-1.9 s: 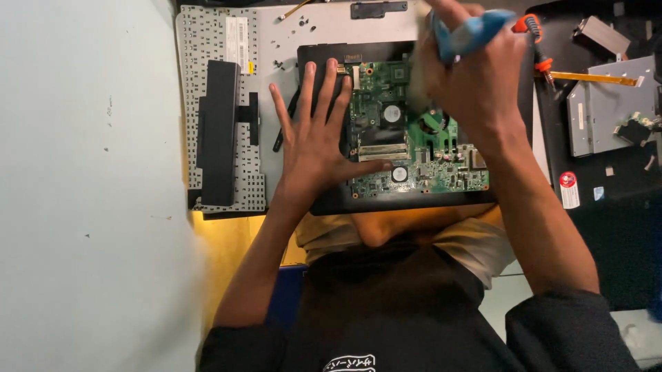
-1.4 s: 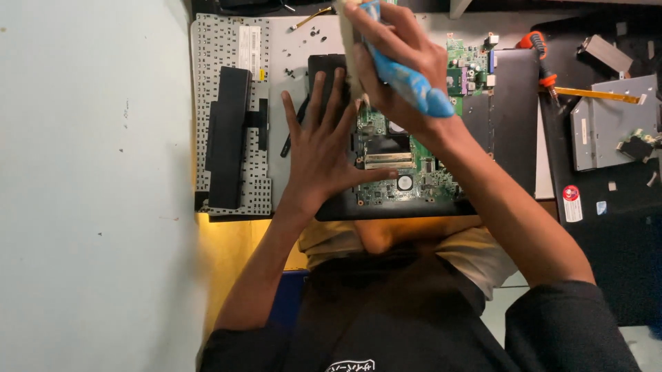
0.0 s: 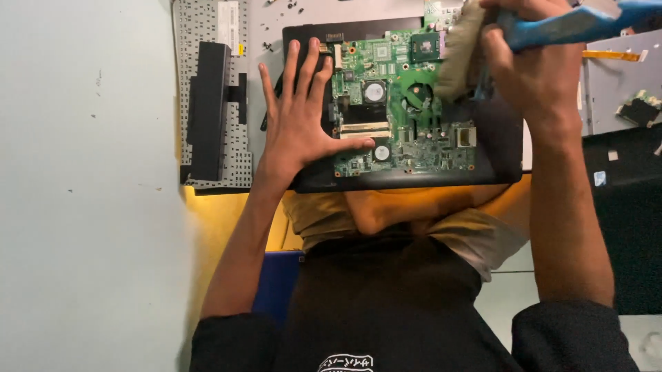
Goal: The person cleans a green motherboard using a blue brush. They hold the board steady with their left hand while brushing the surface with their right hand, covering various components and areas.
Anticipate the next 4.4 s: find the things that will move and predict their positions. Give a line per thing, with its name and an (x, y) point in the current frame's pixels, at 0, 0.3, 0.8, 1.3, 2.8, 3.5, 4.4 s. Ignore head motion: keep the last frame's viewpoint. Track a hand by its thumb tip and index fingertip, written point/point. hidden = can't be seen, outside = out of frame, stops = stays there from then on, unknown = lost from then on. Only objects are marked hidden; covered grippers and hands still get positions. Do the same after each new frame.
blue-handled paint brush: (512, 39) (382, 163) (506, 155) (500, 137) (328, 191) (345, 58) (319, 17)
green motherboard: (401, 103) (402, 95) (397, 108) (397, 104) (398, 103) (393, 121) (400, 104)
left hand: (375, 149)/(333, 54) (370, 143)/(334, 61) (375, 147)/(333, 53) (371, 143)/(333, 57) (329, 96)/(336, 66) (370, 146)/(323, 54) (371, 147)/(306, 51)
right hand: (484, 32)/(480, 7) (399, 156)/(374, 138) (477, 156)/(471, 133) (476, 145)/(500, 130) (331, 192)/(316, 167) (328, 70)/(336, 50) (302, 29)/(312, 19)

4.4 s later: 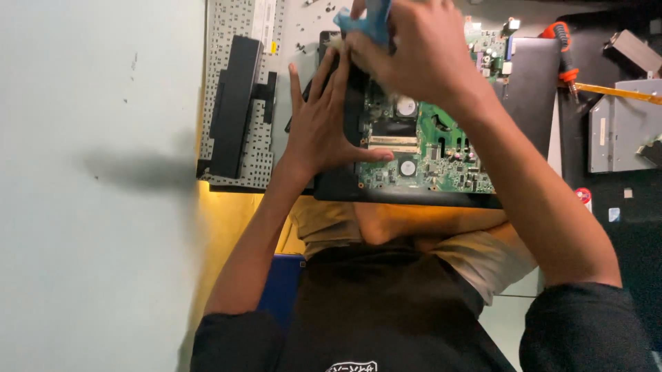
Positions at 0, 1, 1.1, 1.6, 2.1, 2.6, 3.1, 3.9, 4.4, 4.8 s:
blue-handled paint brush: (367, 25) (584, 59) (513, 107) (557, 109) (497, 54) (434, 54) (407, 91) (408, 77) (434, 30) (465, 67)
green motherboard: (432, 120) (432, 118) (431, 118) (431, 120) (430, 120) (432, 130) (417, 127) (423, 130) (428, 119) (424, 119)
left hand: (395, 160)/(346, 57) (391, 159)/(371, 67) stops
right hand: (349, 36)/(359, 27) (552, 52)/(584, 41) (502, 99)/(517, 82) (524, 108)/(541, 84) (476, 48)/(491, 40) (410, 54)/(421, 35) (377, 92)/(384, 61) (386, 69)/(384, 37) (411, 26)/(410, 7) (441, 63)/(445, 38)

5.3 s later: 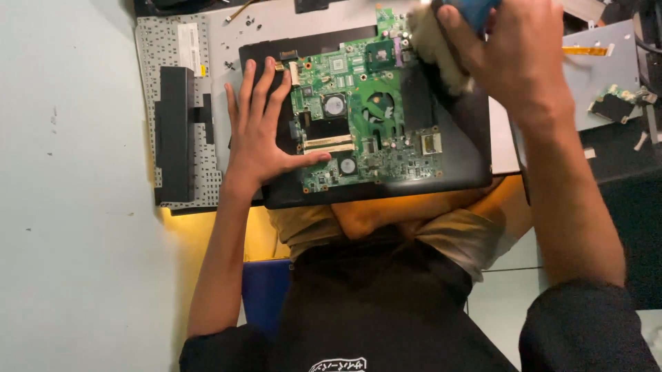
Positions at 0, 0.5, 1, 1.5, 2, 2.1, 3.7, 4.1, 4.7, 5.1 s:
blue-handled paint brush: (465, 21) (441, 21) (413, 50) (429, 18) (440, 28) (445, 14) (431, 11) (454, 36) (465, 38) (472, 28)
left hand: (331, 157)/(291, 75) (327, 147)/(291, 72) (385, 102)/(410, 23) (385, 100)/(401, 4) (383, 103)/(405, 19) (385, 102)/(403, 19) (384, 99)/(391, 14) (382, 102)/(395, 7) stops
right hand: (439, 14)/(474, 21) (418, 26)/(459, 33) (391, 73)/(393, 49) (403, 31)/(416, 9) (421, 31)/(432, 12) (416, 24)/(428, 7) (409, 19)/(420, 2) (433, 42)/(445, 20) (433, 53)/(447, 32) (437, 46)/(453, 24)

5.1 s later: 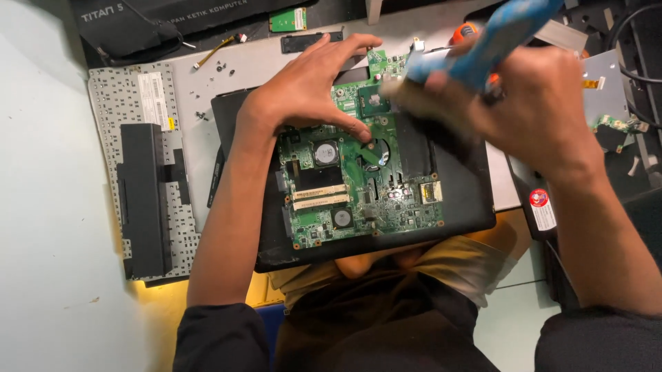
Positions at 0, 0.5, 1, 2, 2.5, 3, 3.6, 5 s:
blue-handled paint brush: (465, 70) (492, 110) (427, 175) (436, 189) (311, 246) (534, 157) (557, 189) (439, 70)
green motherboard: (357, 161) (357, 158) (355, 157) (360, 133) hidden hidden (361, 154) (386, 165)
left hand: (371, 145)/(382, 48) (365, 138)/(372, 44) (366, 140)/(379, 40) (371, 120)/(338, 66) unknown
right hand: (430, 90)/(444, 64) (451, 125)/(476, 102) (411, 189)/(423, 167) (403, 213)/(437, 200) (299, 269)/(338, 250) (511, 146)/(531, 143) (552, 177)/(549, 177) (414, 83)/(470, 66)

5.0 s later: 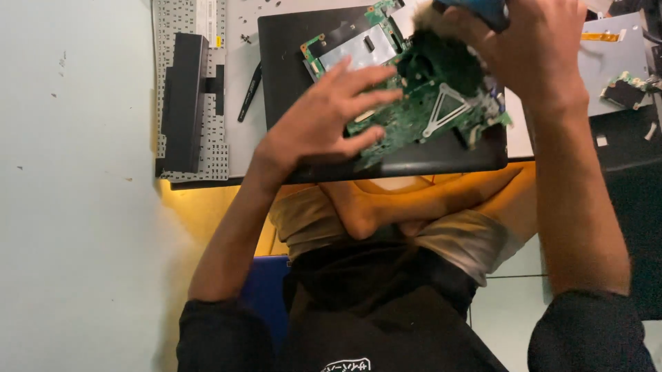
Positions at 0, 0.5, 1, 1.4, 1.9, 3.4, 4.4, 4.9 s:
blue-handled paint brush: (471, 12) (469, 27) (470, 30) (471, 32) (433, 88) outside outside outside
green motherboard: (412, 91) (411, 77) (419, 75) (417, 76) (423, 65) (424, 72) (414, 74) (403, 77)
left hand: (383, 132)/(401, 90) (394, 75)/(402, 16) (381, 55)/(402, 14) (378, 58)/(401, 14) (371, 56)/(400, 8) (410, 90)/outside (406, 97)/outside (379, 114)/(317, 30)
right hand: (446, 24)/(500, 10) (429, 44)/(485, 41) unknown

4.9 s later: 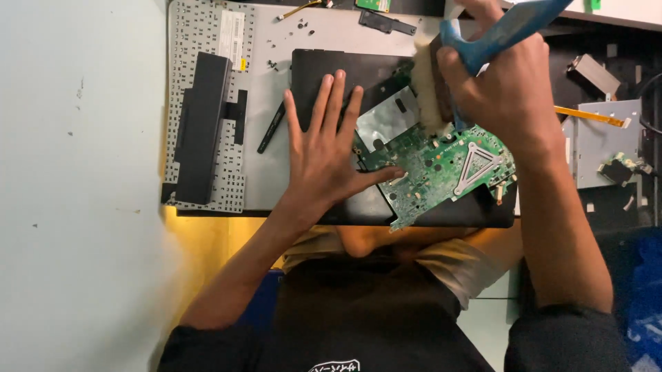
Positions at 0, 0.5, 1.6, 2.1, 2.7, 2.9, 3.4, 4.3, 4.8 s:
blue-handled paint brush: (468, 60) (425, 63) (519, 142) (495, 180) (438, 216) (432, 219) (405, 170) (379, 195) (402, 167)
green motherboard: (437, 145) (426, 147) (436, 145) (440, 144) (436, 142) (438, 139) (436, 142) (428, 153) (420, 141)
left hand: (407, 173)/(356, 81) (404, 170)/(319, 80) (397, 165)/(357, 82) (399, 164)/(354, 83) (397, 163)/(352, 84) (398, 162)/(352, 80) (396, 163)/(351, 81) (365, 186)/(370, 101) (387, 187)/(361, 104)
right hand: (449, 50)/(453, 12) (392, 62)/(431, 100) (502, 140)/(503, 128) (496, 184)/(499, 172) (436, 204)/(455, 178) (415, 227)/(409, 218) (406, 178)/(414, 157) (384, 191)/(378, 168) (378, 173)/(389, 158)

